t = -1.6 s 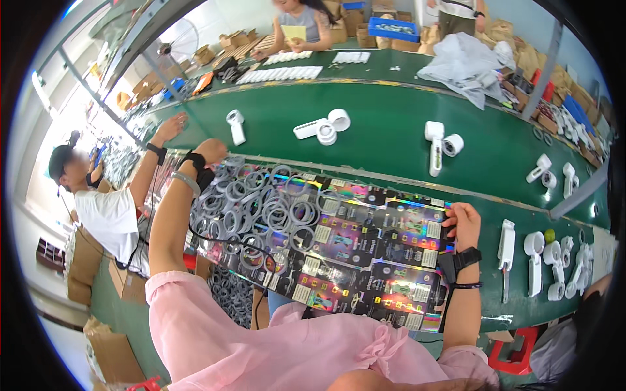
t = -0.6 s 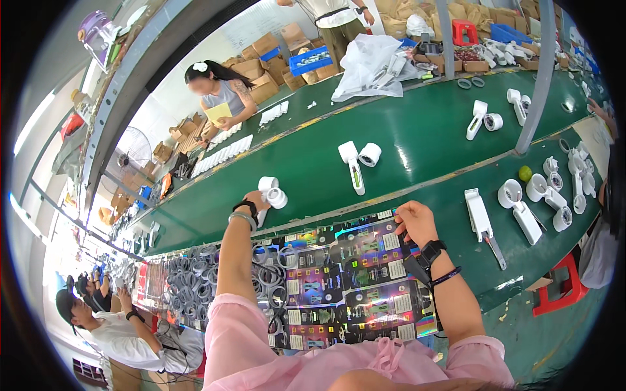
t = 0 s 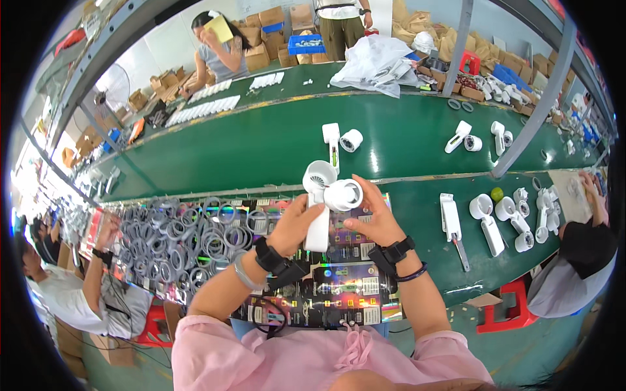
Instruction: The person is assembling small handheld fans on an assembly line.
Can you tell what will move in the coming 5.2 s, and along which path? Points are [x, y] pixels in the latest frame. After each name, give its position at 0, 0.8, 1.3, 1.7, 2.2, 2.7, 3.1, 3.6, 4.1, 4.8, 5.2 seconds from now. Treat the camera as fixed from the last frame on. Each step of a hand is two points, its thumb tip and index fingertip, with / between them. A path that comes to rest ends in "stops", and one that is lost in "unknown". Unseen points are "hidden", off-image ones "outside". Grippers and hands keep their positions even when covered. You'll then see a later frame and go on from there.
white handheld fan: [324, 200] [347, 237] [355, 236] [364, 241] [361, 246] [351, 244] [342, 250] [348, 247] [352, 252] [346, 246] [345, 240]
left hand: [322, 206]/[325, 200] [349, 249]/[343, 235] [353, 249]/[346, 238] [358, 248]/[352, 242] [357, 251]/[349, 249] [346, 243]/[349, 243] [311, 222]/[345, 241] [312, 220]/[334, 223] [320, 223]/[350, 243] [321, 221]/[345, 243] [333, 240]/[339, 236]
right hand: [346, 218]/[355, 179] [350, 212]/[345, 198] [343, 201]/[340, 207] [338, 211]/[346, 216] [338, 206]/[345, 213] [340, 219]/[341, 210] [330, 219]/[326, 212] [331, 209]/[328, 212] [318, 202]/[327, 225] [343, 186]/[322, 217] [361, 189]/[338, 209]

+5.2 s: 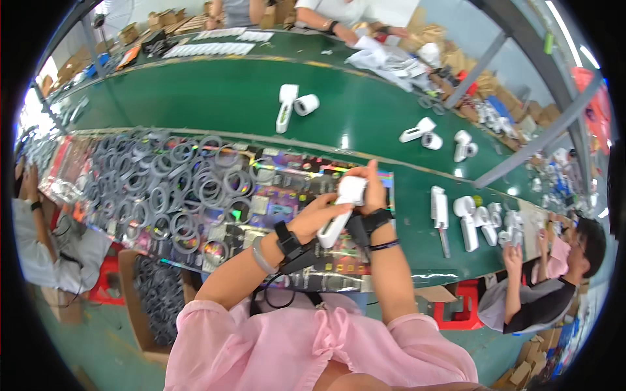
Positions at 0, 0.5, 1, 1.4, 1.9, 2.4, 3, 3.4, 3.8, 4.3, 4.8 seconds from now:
white handheld fan: [343, 207] [275, 152] [197, 96] [191, 96] stops
white handheld fan: [291, 106] [291, 106] [291, 106] [291, 106] [318, 108] [353, 178] [329, 183] [329, 185] [342, 200] [343, 207] [344, 214]
left hand: [348, 201]/[348, 200] [258, 152]/[266, 158] [196, 97]/[197, 102] [253, 91]/[243, 100] [312, 119]/[305, 120] [352, 203]/[335, 171] [333, 189]/[328, 176] [338, 196]/[328, 181] [347, 216]/[336, 191] [347, 225]/[335, 204] [350, 228]/[341, 202]
right hand: [375, 161]/[348, 175] [371, 161]/[350, 172] [351, 165]/[339, 176] [355, 165]/[343, 176] [355, 165]/[351, 156] [385, 163]/[368, 165] [344, 185]/[360, 154] [354, 178]/[358, 159] [376, 166]/[354, 164] [365, 171]/[342, 176] [357, 171]/[343, 188]

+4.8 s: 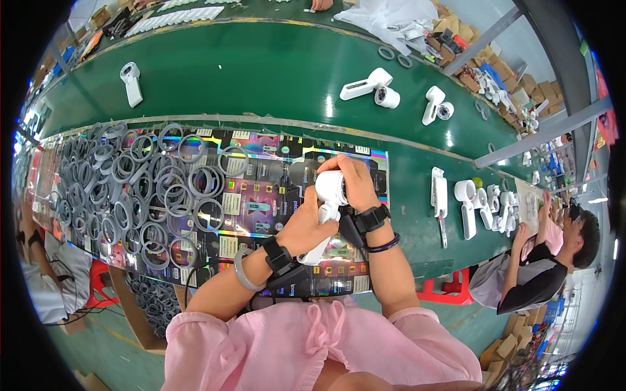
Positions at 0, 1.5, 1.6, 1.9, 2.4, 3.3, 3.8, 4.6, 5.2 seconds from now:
white handheld fan: [328, 207] [265, 105] [259, 96] [224, 76] [209, 77] stops
white handheld fan: [372, 86] [372, 86] [372, 86] [372, 86] [323, 72] [313, 151] [316, 166] [352, 186] [351, 194]
left hand: [335, 224]/[324, 191] [279, 108]/[281, 103] [271, 95]/[273, 91] [232, 73]/[231, 74] [318, 87]/[314, 63] [330, 193]/[331, 170] [324, 201]/[317, 162] [343, 223]/[323, 178] [347, 227]/[336, 185]
right hand: [342, 156]/[325, 174] [347, 143]/[330, 136] [345, 144]/[328, 138] [324, 151]/[318, 147] [325, 149]/[319, 147] [355, 140]/[360, 122] [366, 147]/[354, 134] [381, 144]/[348, 149] [361, 148]/[345, 161]

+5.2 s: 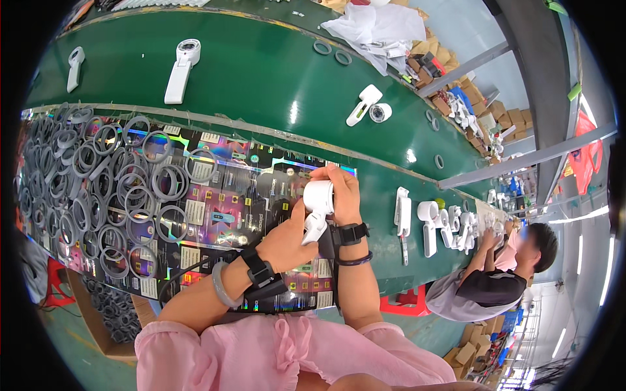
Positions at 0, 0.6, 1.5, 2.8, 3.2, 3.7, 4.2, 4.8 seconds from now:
white handheld fan: [316, 208] [317, 202] [256, 73] [216, 63] stops
pair of gray plastic rings: [333, 53] [333, 53] [333, 53] [285, 54] [275, 78] [249, 66] [108, 97] hidden
left hand: [312, 243]/[303, 200] [303, 231]/[300, 200] [240, 69]/[231, 76] [303, 55]/[294, 54] [284, 69]/[282, 73] [244, 67]/[244, 66] [95, 105]/[93, 106] [96, 52]/[100, 50]
right hand: [333, 165]/[314, 176] [341, 160]/[318, 169] [322, 163]/[318, 159] [315, 170]/[312, 168] [313, 171]/[310, 170] [327, 164]/[323, 162] [330, 162]/[325, 160] [334, 163]/[329, 160]

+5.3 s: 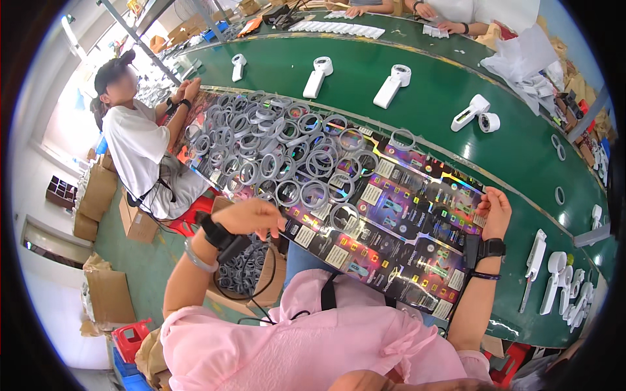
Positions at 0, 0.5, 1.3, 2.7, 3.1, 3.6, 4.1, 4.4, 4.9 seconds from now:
gray plastic ring: [560, 195] [560, 195] [560, 195] [545, 196] hidden hidden hidden hidden hidden
small bunch of gray plastic rings: [559, 148] [559, 148] [559, 148] [559, 148] [559, 148] [525, 131] [487, 120] [450, 112] [312, 152]
left hand: [278, 223]/[278, 230] [258, 202]/[255, 206] [425, 250]/[423, 253] [488, 216]/[489, 221] [484, 213]/[484, 219] [475, 212]/[477, 216] [491, 213]/[489, 217] [494, 209]/[492, 212] [212, 102]/[216, 101]
right hand: [491, 191]/[487, 189] [493, 196]/[489, 193] [487, 195]/[484, 192] [543, 196]/[547, 184] [550, 154]/[551, 147] [532, 127]/[533, 125] [526, 131]/[525, 121] [447, 103]/[434, 84] [295, 138]/[277, 130]

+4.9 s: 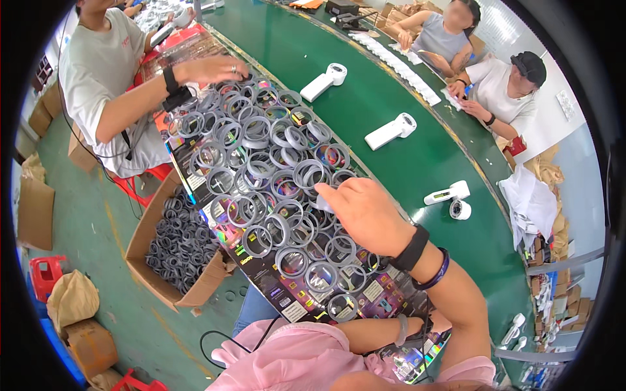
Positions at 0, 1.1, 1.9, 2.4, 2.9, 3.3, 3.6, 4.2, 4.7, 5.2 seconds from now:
white handheld fan: [450, 196] [450, 196] [436, 179] [444, 195] [469, 318] [462, 319] [460, 325] [449, 342] [444, 346] [444, 343]
left hand: [241, 76]/[244, 76] [450, 314]/[448, 317] [448, 318]/[451, 313] [447, 313]/[448, 311] [459, 292]/[461, 305] [459, 304]/[456, 314] [459, 303]/[448, 325] [455, 330]/[445, 334] [456, 329]/[442, 341] [453, 332]/[441, 341]
right hand: [341, 210]/[325, 188] [414, 365]/[422, 347] [437, 197]/[452, 190] [456, 202]/[469, 199] [488, 324]/[492, 316] [469, 330]/[479, 323] [471, 335]/[479, 323] [473, 339]/[465, 320] [477, 331]/[461, 317] [474, 325]/[460, 322]

